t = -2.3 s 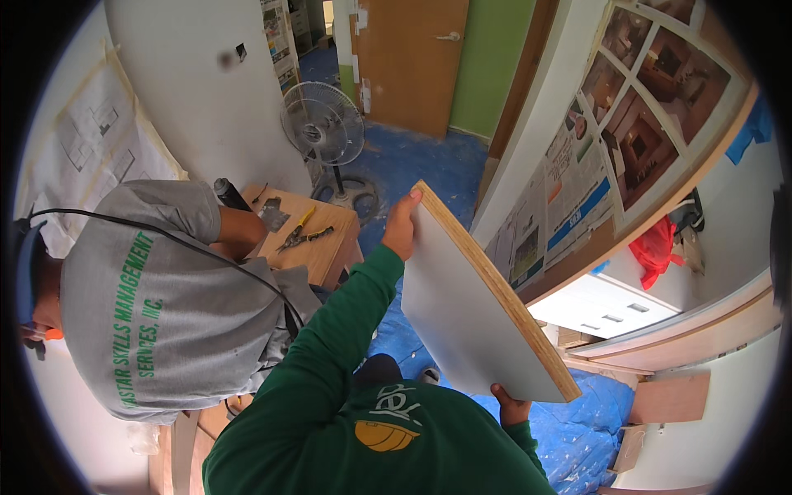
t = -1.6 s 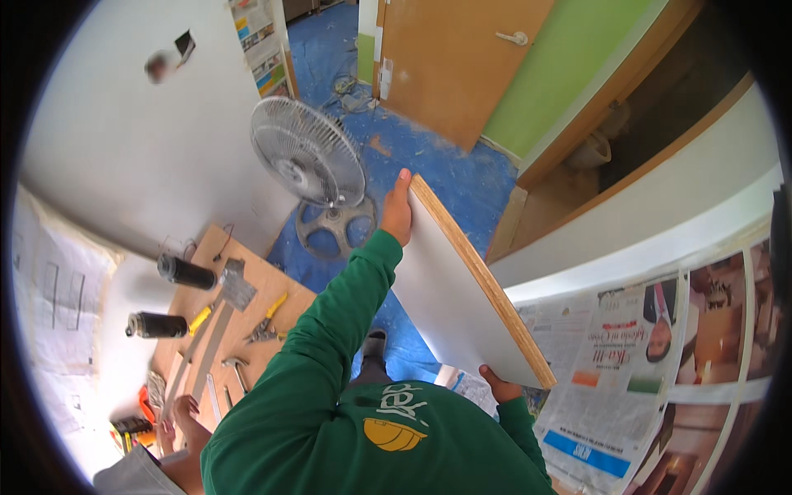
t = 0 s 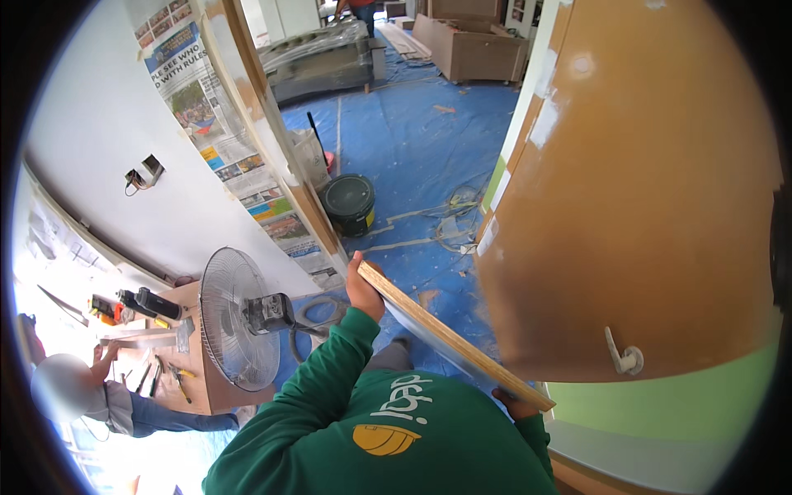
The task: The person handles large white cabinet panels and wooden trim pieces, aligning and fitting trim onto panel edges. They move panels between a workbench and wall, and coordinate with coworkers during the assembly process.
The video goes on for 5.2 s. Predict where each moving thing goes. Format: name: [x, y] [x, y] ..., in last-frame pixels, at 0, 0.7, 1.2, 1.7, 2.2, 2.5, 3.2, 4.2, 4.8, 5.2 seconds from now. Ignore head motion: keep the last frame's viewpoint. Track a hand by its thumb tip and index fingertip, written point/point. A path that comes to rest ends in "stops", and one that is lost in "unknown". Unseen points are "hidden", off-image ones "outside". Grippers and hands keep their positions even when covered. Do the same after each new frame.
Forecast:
white laminated plywood panel: [448, 343] [424, 226] [442, 163] [432, 118] [396, 81] [384, 66] [385, 46] [390, 25] [395, 22] [398, 24]
left hand: [353, 254]/[372, 275] [344, 163]/[361, 174] [371, 111]/[384, 121] [377, 77]/[387, 84] [352, 56]/[359, 60] [337, 47]/[345, 51] [341, 34]/[349, 37] [385, 25]/[388, 26] [396, 21]/[398, 23] [401, 22]/[403, 24]
right hand: [493, 394]/[502, 381] [486, 273]/[485, 264] [489, 204]/[487, 201] [472, 160]/[472, 158] [428, 104]/[430, 105] [422, 87]/[423, 89] [422, 63]/[423, 63] [386, 16]/[391, 12] [391, 15]/[395, 11] [393, 16]/[399, 12]

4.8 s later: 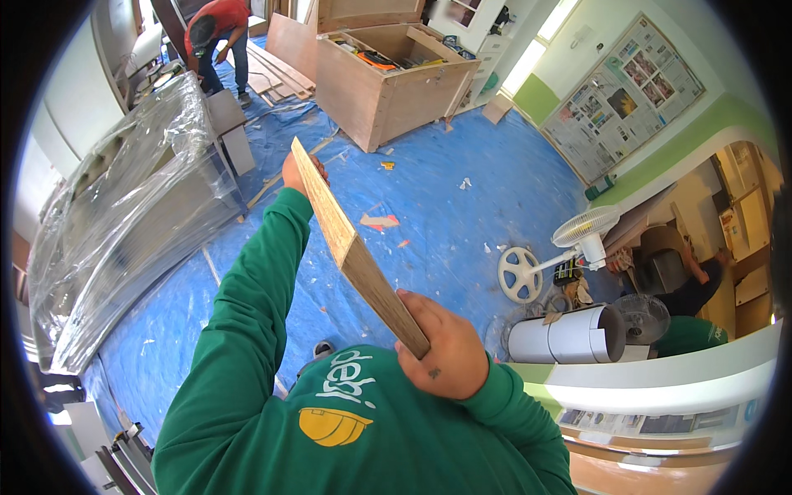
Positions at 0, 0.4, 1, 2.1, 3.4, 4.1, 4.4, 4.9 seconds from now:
white laminated plywood panel: [349, 245] [367, 255] [403, 267] [413, 201] [555, 119] [566, 119] [578, 120] [593, 120]
left hand: [300, 150]/[311, 166] [317, 152]/[330, 169] [344, 162]/[359, 176] [330, 140]/[343, 144] [529, 102]/[525, 91] [541, 75]/[566, 73] [560, 83]/[581, 82] [579, 92]/[598, 94]
right hand: [405, 346]/[402, 295] [420, 356]/[423, 304] [467, 361]/[480, 311] [471, 236]/[472, 232] [602, 173]/[596, 164] [573, 149]/[566, 141] [582, 146]/[576, 139] [600, 139]/[594, 132]

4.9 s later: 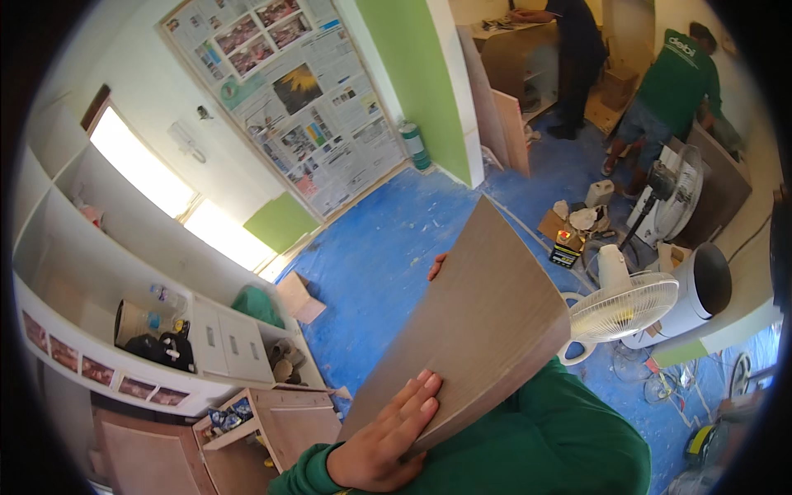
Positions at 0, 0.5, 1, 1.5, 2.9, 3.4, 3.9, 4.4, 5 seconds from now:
white laminated plywood panel: [468, 328] [455, 316] [472, 312] [483, 311] [432, 314] [411, 298] [406, 298] [415, 296] [419, 310]
right hand: [466, 249]/[440, 256] [465, 227]/[438, 236] [469, 219]/[443, 230] [485, 220]/[458, 231] [513, 237]/[503, 238] [453, 301]/[446, 245] [439, 289]/[441, 239] [466, 243]/[462, 211] [477, 206]/[458, 214]

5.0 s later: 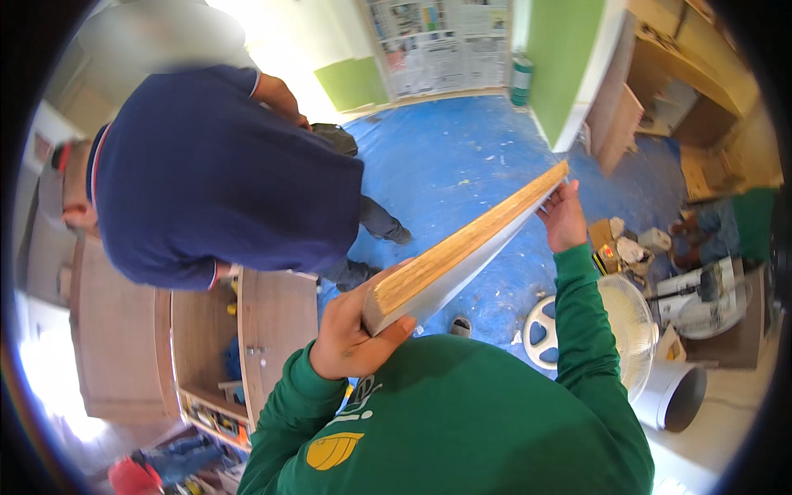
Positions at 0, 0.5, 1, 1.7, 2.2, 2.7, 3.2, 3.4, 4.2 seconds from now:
white laminated plywood panel: [470, 247] [412, 284] [303, 424] [252, 472] [232, 482] [239, 479] stops
left hand: [407, 321]/[405, 266] [356, 372]/[338, 323] [247, 457]/[247, 440] [197, 468]/[200, 449] [229, 467]/[205, 464] [267, 472]/[229, 462] [268, 473]/[232, 466] [270, 473]/[233, 466] [270, 476]/[236, 474]
right hand: [572, 180]/[548, 173] [497, 178]/[478, 176] [382, 336]/[377, 314] outside/[254, 478] [267, 489]/[240, 470] [270, 486]/[246, 468] [273, 491]/[248, 472] [276, 492]/[252, 473] [259, 487]/[237, 470]

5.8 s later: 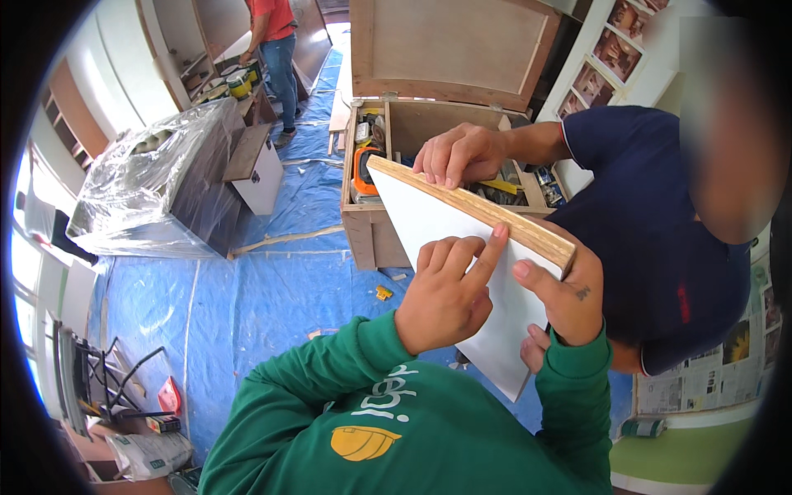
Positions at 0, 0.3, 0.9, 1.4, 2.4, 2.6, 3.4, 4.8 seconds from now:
white laminated plywood panel: [476, 266] [474, 259] [472, 268] [461, 259] [483, 210] [454, 200] stops
left hand: [480, 293]/[500, 228] [472, 288]/[485, 224] [444, 295]/[440, 288] [523, 270]/[519, 206] [384, 279]/[372, 253] [358, 317]/[347, 296] [300, 322]/[305, 326] [170, 77]/outside
right hand: [522, 267]/[522, 225] [514, 257]/[513, 217] [507, 241]/[510, 220] [497, 238]/[503, 219] [606, 267]/[634, 225] [625, 272]/[649, 224] [427, 383]/[429, 384] [405, 399]/[414, 401]

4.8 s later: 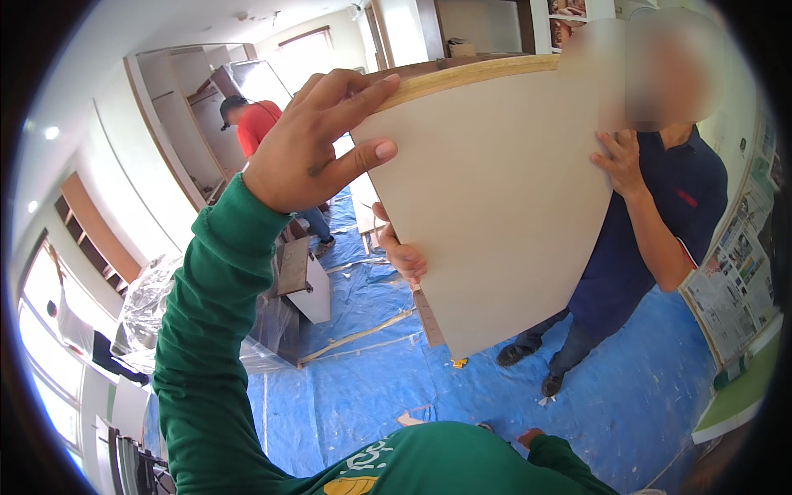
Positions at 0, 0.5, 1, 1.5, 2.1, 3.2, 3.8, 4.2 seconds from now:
left hand: [392, 150]/[391, 85] [433, 147]/[439, 91] [492, 188]/[498, 136] [545, 191]/[550, 141] [566, 193]/[570, 144] [453, 195]/[431, 158] [372, 365]/[370, 380] [397, 441]/[391, 440]
right hand: [512, 440]/[520, 440] [521, 418]/[526, 421] [524, 436]/[531, 433] [535, 436]/[538, 441] [541, 432]/[542, 437] [553, 425]/[555, 430] [549, 431]/[554, 431] [540, 416]/[545, 415]

